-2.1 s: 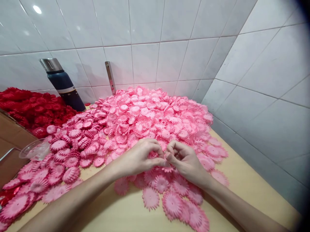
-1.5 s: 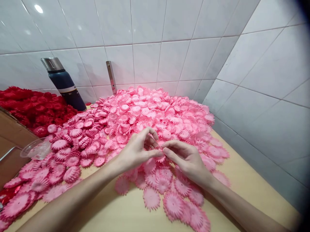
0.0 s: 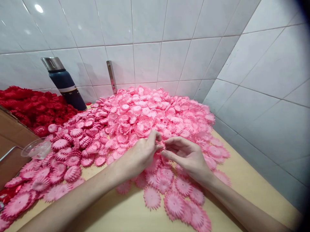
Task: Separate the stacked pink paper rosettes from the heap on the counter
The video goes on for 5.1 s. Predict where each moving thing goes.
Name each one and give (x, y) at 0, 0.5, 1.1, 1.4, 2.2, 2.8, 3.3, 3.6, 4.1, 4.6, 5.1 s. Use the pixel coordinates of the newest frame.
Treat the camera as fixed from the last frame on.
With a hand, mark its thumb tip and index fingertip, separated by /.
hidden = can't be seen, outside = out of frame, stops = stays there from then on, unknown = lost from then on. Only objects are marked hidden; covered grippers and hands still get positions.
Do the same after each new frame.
small pink paper rosette stack: (160, 145) (164, 146) (167, 147) (166, 144) hidden hidden hidden hidden hidden hidden hidden
pink paper rosette: hidden hidden hidden hidden hidden (132, 135) (113, 136) (118, 138) stops
left hand: (160, 147)/(162, 144) (160, 146)/(161, 149) (160, 146)/(161, 153) (159, 144)/(161, 150) (131, 108)/(134, 99) (128, 135)/(129, 132) (121, 139)/(123, 138) (125, 141)/(124, 139) (120, 140)/(121, 142) (120, 138)/(121, 139) (121, 139)/(118, 134)
right hand: (164, 153)/(164, 144) (163, 155)/(167, 143) (166, 152)/(173, 146) (167, 151)/(174, 147) (170, 151)/(167, 145) (134, 140)/(138, 131) (109, 140)/(125, 130) (115, 145)/(128, 138) (121, 144)/(119, 139) (126, 136)/(121, 132) (123, 141)/(119, 133)

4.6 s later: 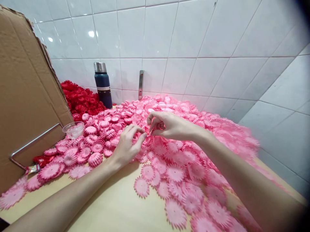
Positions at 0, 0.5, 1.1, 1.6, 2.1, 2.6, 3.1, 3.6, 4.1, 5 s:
pink paper rosette: (148, 131) (147, 133) (150, 134) (148, 139) (150, 140) (153, 137) (149, 140) (151, 135) stops
left hand: (147, 135)/(147, 136) (148, 135)/(146, 130) (151, 136)/(149, 135) (157, 143)/(154, 144) (157, 144)/(154, 146) (155, 140)/(154, 142) (152, 143)/(151, 143) (152, 139)/(152, 140) (153, 140)/(154, 141) (152, 138)/(150, 143)
right hand: (154, 133)/(150, 128) (151, 137)/(148, 129) (150, 140)/(153, 133) (148, 140)/(162, 129) (150, 149)/(160, 136) (155, 148)/(161, 136) (152, 145)/(158, 141) (155, 142)/(156, 137) (155, 141)/(156, 134) (163, 135)/(169, 130)

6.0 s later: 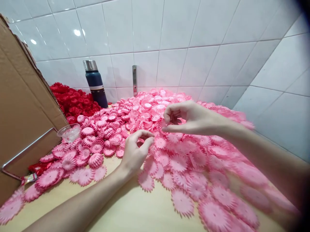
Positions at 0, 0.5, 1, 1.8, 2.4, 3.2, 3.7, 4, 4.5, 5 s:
left hand: (153, 137)/(156, 139) (159, 135)/(158, 138) (161, 138)/(159, 140) (156, 138)/(160, 142) (155, 139)/(159, 144) (153, 138)/(155, 146) (156, 137)/(156, 136) (156, 137)/(152, 133) (156, 135)/(156, 136) (161, 143)/(162, 144)
right hand: (165, 130)/(168, 127) (158, 137)/(155, 130) (156, 136)/(157, 131) (158, 139)/(153, 131) (159, 140)/(154, 134) (160, 138)/(160, 137) (160, 140)/(155, 130) (158, 142)/(154, 131) (156, 137)/(155, 134) (155, 139)/(154, 136)

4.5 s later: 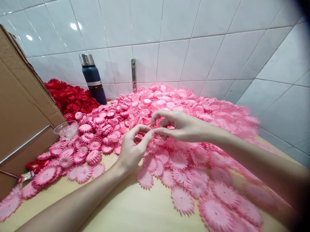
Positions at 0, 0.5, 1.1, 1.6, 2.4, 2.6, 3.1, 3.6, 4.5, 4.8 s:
left hand: (155, 131)/(155, 133) (161, 139)/(161, 141) (145, 127)/(146, 133) (151, 130)/(153, 133) (147, 129)/(147, 134) (149, 131)/(150, 136) (139, 126)/(138, 129) (148, 129)/(144, 128) (171, 157)/(172, 156) (163, 139)/(162, 141)
right hand: (155, 133)/(154, 130) (153, 135)/(153, 132) (155, 140)/(151, 127) (152, 133)/(158, 136) (159, 141)/(171, 145) (163, 146)/(173, 151) (178, 185)/(186, 198) (168, 139)/(168, 142) (167, 121)/(174, 118) (155, 135)/(164, 128)

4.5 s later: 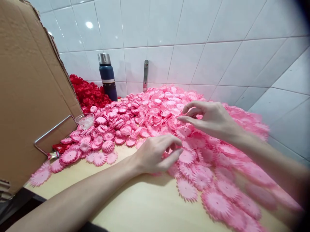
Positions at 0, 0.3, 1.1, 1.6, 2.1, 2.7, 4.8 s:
left hand: (180, 149)/(181, 149) (174, 134)/(172, 136) (175, 137)/(172, 139) (173, 134)/(171, 137) (166, 131)/(165, 136) (169, 132)/(167, 135) (191, 168)/(187, 128)
right hand: (178, 119)/(184, 117) (168, 129)/(175, 125) (168, 132)/(170, 128) (168, 130)/(169, 128) (169, 133)/(167, 127) (172, 135)/(170, 127) unknown

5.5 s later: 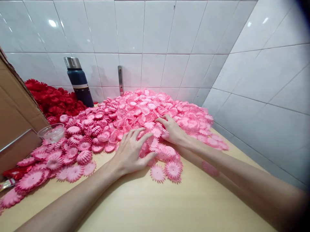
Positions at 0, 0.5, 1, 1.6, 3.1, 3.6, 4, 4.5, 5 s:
handful of pink paper rosettes: (162, 130) (157, 86) (123, 94) hidden hidden hidden hidden hidden hidden
thick pink paper rosette stack: (173, 170) (173, 170) (173, 170) (173, 170) (179, 176) (170, 160) (167, 159) (161, 153) (162, 152)
left hand: (156, 154)/(154, 136) (157, 156)/(154, 138) (158, 154)/(153, 139) (154, 150)/(150, 143) (157, 147)/(158, 140) (154, 145)/(156, 132) (156, 148)/(159, 142) (161, 157)/(169, 144) (169, 160)/(163, 152)
right hand: (164, 133)/(155, 123) (156, 83)/(156, 80) (121, 101)/(122, 96) (102, 108)/(100, 109) (171, 154)/(170, 154) (179, 141)/(177, 137) (171, 153)/(169, 152) (169, 153)/(167, 155) (169, 154)/(168, 159)

